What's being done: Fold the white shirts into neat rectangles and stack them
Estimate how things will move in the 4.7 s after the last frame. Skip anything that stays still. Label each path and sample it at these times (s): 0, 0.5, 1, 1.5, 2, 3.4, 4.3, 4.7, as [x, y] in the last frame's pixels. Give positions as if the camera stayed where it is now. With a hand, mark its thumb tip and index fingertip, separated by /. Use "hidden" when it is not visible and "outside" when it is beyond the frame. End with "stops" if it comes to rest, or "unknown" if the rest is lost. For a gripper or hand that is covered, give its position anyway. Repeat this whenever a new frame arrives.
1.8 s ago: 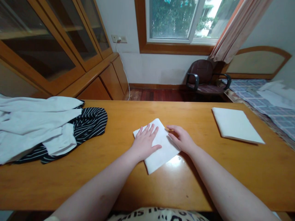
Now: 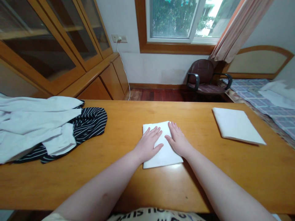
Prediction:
folded white shirt: [162, 144] [162, 143] [161, 144] [160, 144] [161, 144] [160, 145] [160, 140] [154, 137]
left hand: [163, 146]/[163, 133] [162, 146]/[162, 133] [154, 135]/[157, 129] [154, 135]/[156, 129] [162, 145]/[161, 132] [160, 139]/[157, 128] [178, 153]/[169, 134] [164, 138]/[163, 126]
right hand: [166, 136]/[168, 123] [175, 130]/[171, 122] [171, 138]/[176, 144] [171, 147]/[174, 151] [172, 152]/[173, 152] [162, 132]/[163, 129] [168, 124]/[166, 119] [173, 123]/[169, 122]

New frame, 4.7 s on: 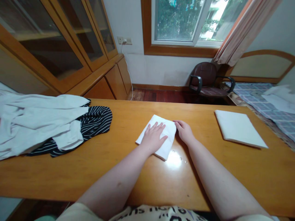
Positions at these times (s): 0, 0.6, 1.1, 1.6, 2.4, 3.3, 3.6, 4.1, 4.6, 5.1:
left hand: [167, 138]/[166, 126] [153, 126]/[154, 119] [153, 126]/[154, 119] [153, 126]/[154, 119] [165, 137]/[161, 123] unknown
right hand: [176, 123]/[172, 122] [173, 134]/[171, 133] [173, 129]/[174, 134] [171, 137]/[172, 135] [169, 133]/[170, 133] [167, 130]/[164, 122] [175, 123]/[175, 130] [173, 126]/[177, 133] [173, 127]/[173, 131] [164, 135]/[162, 124]

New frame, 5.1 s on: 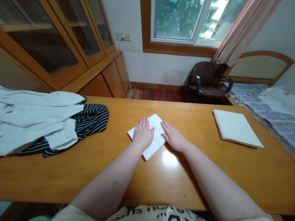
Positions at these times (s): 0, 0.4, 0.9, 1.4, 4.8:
folded white shirt: [150, 136] [151, 137] [152, 142] [159, 129] hidden
left hand: [153, 127]/[147, 118] [150, 123]/[145, 122] [154, 124]/[148, 125] [147, 116]/[146, 120] [151, 120]/[155, 120]
right hand: [162, 134]/[161, 123] [161, 138]/[161, 125] [162, 136]/[164, 120] [171, 126]/[166, 124] unknown

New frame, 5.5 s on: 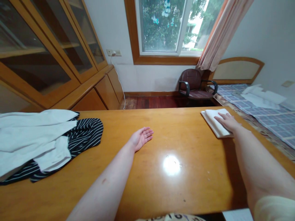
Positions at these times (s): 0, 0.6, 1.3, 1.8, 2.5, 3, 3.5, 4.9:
crumpled white long-sleeved shirt: [30, 142] [30, 142] [30, 142] [12, 141] [24, 155] [68, 154] [111, 147] [139, 131]
left hand: [145, 128]/[149, 129] [145, 128]/[148, 128] [69, 125]/[12, 125] [38, 145]/[28, 150] [100, 113]/[98, 112] [108, 157]/[108, 142] [145, 149]/[142, 136] [141, 131]/[141, 127]
right hand: [214, 116]/[218, 114] [212, 116]/[219, 113] [182, 122]/[184, 127] [185, 120]/[184, 125] [185, 121]/[184, 125] [183, 121]/[184, 126] [182, 121]/[183, 126] [183, 118]/[179, 119]

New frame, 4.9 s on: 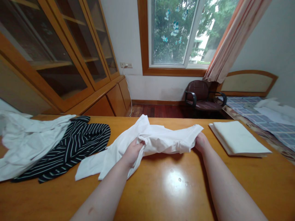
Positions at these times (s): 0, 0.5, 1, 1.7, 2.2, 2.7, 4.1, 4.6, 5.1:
crumpled white long-sleeved shirt: [145, 140] [148, 141] [145, 142] [160, 152] [153, 147] [157, 143] [158, 143] [158, 141] [155, 139]
left hand: [146, 141]/[147, 136] [131, 132]/[132, 131] [132, 135]/[130, 128] [156, 160]/[157, 152] unknown
right hand: [191, 130]/[186, 130] [190, 130]/[186, 130] [189, 133]/[185, 125] [195, 135]/[186, 134] [182, 153]/[171, 138] [190, 134]/[184, 131] [182, 138]/[182, 135] [191, 131]/[191, 131] [194, 131]/[196, 129]

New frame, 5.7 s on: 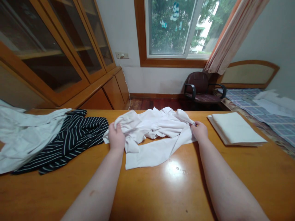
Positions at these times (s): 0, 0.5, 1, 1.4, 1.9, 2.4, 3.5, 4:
crumpled white long-sleeved shirt: [153, 130] [152, 130] [152, 130] [151, 130] [149, 126] stops
left hand: [119, 125]/[118, 122] [139, 133]/[138, 128] [143, 137]/[143, 128] [143, 136]/[143, 128] [143, 136]/[144, 129] [143, 134]/[144, 136] [141, 132]/[142, 134] [140, 131]/[141, 134]
right hand: [191, 124]/[191, 126] [191, 123]/[193, 120] [162, 156]/[159, 144] [168, 139]/[167, 138] [190, 121]/[190, 117] [167, 137]/[168, 131] [176, 131]/[176, 128] [174, 129]/[174, 119]

